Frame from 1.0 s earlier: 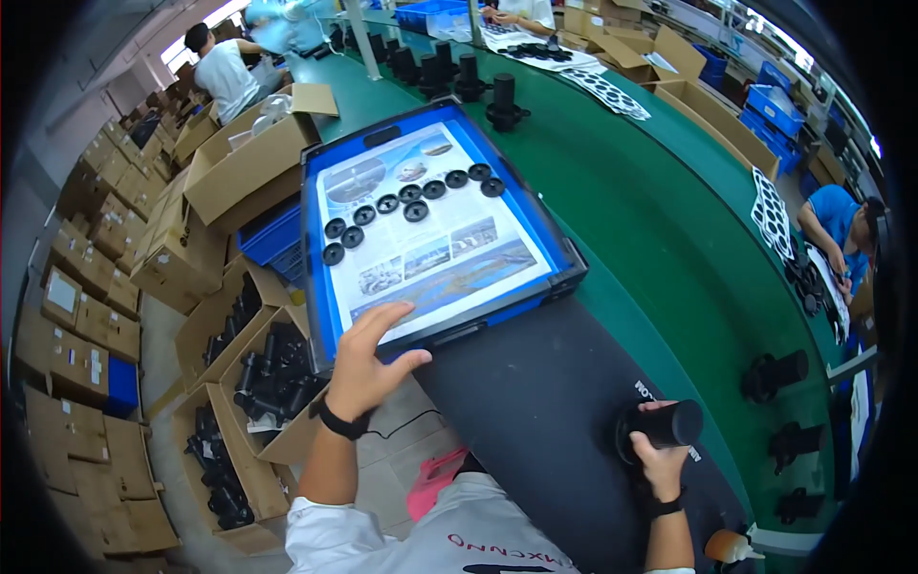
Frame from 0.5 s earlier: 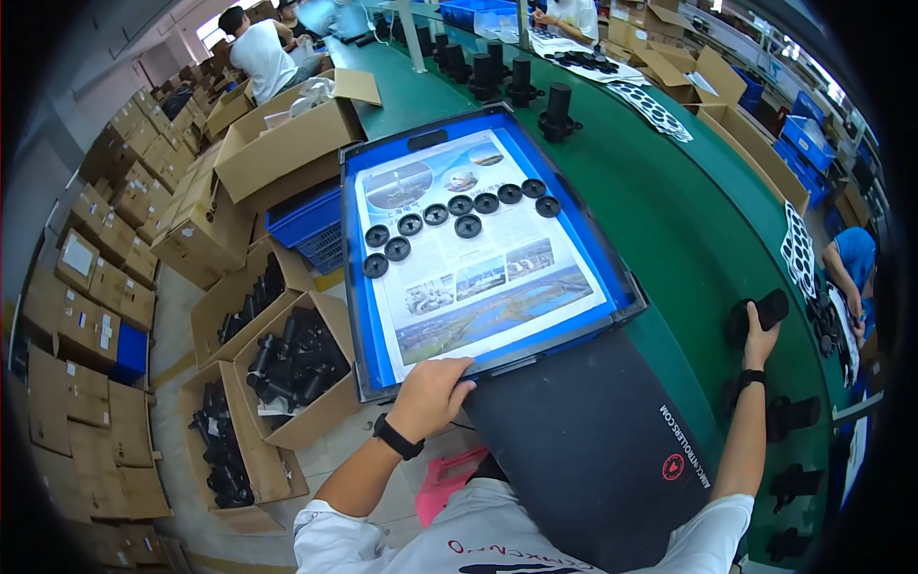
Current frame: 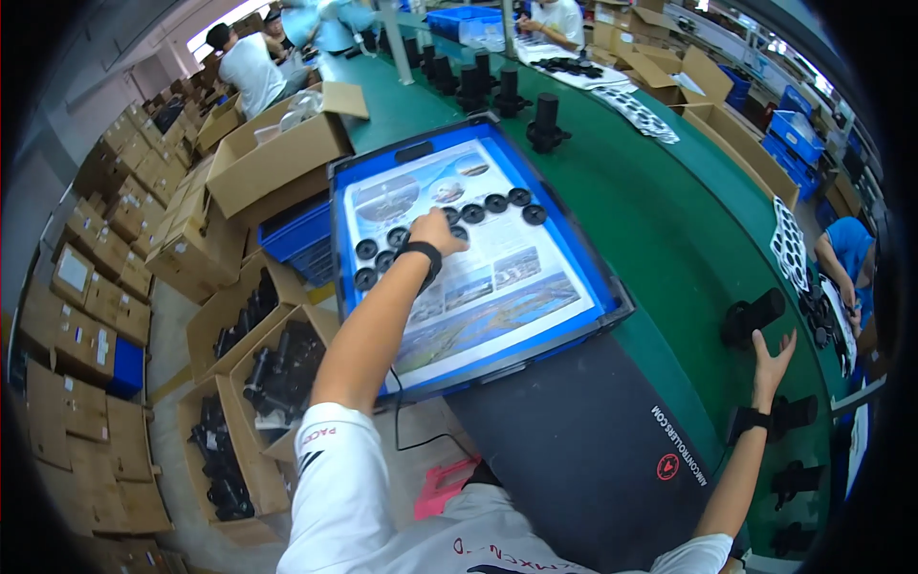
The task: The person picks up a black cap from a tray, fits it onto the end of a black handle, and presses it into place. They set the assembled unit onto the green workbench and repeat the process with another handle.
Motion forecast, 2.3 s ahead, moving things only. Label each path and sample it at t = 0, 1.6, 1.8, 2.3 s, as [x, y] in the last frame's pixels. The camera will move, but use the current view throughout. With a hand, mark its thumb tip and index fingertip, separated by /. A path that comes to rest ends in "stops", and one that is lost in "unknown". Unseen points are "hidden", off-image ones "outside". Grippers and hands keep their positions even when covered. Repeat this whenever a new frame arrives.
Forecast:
round black cap: [458, 234] hidden hidden [436, 395]
black handle: [545, 123] [545, 123] [546, 126] [622, 158]
left hand: [465, 248]/[438, 219] [453, 417]/[445, 377] [448, 410]/[442, 370] [462, 419]/[449, 367]
right hand: [763, 333]/[794, 330] [579, 139]/[588, 106] [562, 129]/[576, 108] [692, 172]/[713, 142]

